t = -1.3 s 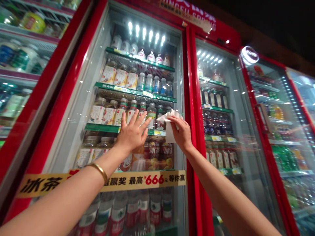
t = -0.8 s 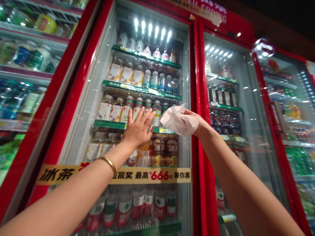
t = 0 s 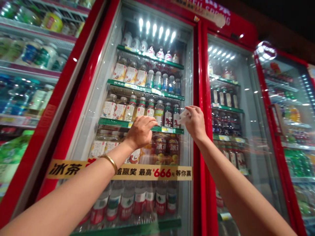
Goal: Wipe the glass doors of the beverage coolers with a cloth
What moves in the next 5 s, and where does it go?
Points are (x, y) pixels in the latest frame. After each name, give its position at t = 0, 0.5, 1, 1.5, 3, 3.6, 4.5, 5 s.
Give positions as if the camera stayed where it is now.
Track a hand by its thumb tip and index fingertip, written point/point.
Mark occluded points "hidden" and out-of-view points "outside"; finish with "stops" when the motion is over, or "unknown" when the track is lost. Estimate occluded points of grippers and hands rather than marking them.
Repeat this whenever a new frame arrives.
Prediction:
white wiping cloth: (185, 117) (178, 118) (177, 111) (158, 116) (161, 121) (128, 85) (177, 159) (183, 210)
left hand: (149, 130)/(157, 127) (124, 122)/(129, 110) (112, 124)/(109, 107) (110, 124)/(110, 107) (111, 124)/(109, 107) (104, 125)/(81, 102) (115, 136)/(121, 120) (103, 189)/(103, 170)
right hand: (181, 114)/(183, 108) (170, 114)/(175, 104) (168, 109)/(177, 101) (161, 115)/(158, 110) (140, 132)/(148, 114) (104, 95)/(110, 83) (158, 175)/(164, 156) (159, 224)/(172, 204)

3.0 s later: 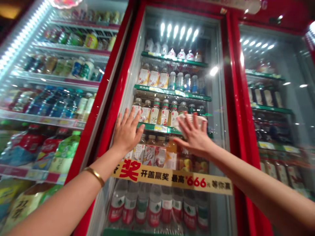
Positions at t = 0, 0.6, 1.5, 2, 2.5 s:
white wiping cloth: (192, 122) (156, 87) (211, 165) (222, 225) outside
left hand: (142, 125)/(141, 109) (139, 127)/(121, 105) (147, 137)/(152, 122) (137, 188)/(138, 170) (137, 188)/(138, 169)
right hand: (170, 133)/(176, 115) (136, 97)/(140, 86) (190, 180)/(195, 160) (193, 235)/(208, 215) outside

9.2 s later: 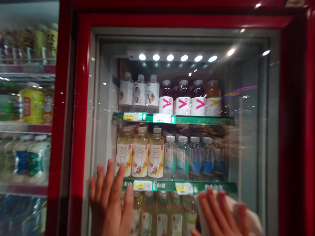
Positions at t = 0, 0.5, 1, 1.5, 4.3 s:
white wiping cloth: (236, 215) (254, 162) (261, 155) (250, 178) hidden
left hand: (126, 191)/(122, 172) (125, 180)/(123, 162) (129, 175)/(122, 155) (122, 184)/(117, 166) (117, 211)/(111, 194)
right hand: (202, 207)/(208, 181) (209, 161)/(232, 138) (217, 147)/(248, 127) (210, 170)/(238, 149) unknown

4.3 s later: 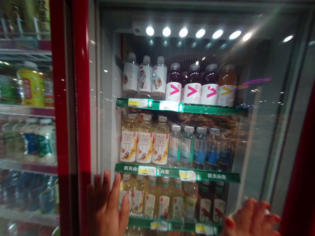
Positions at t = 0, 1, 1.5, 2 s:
white wiping cloth: hidden (264, 210) (275, 197) (266, 196)

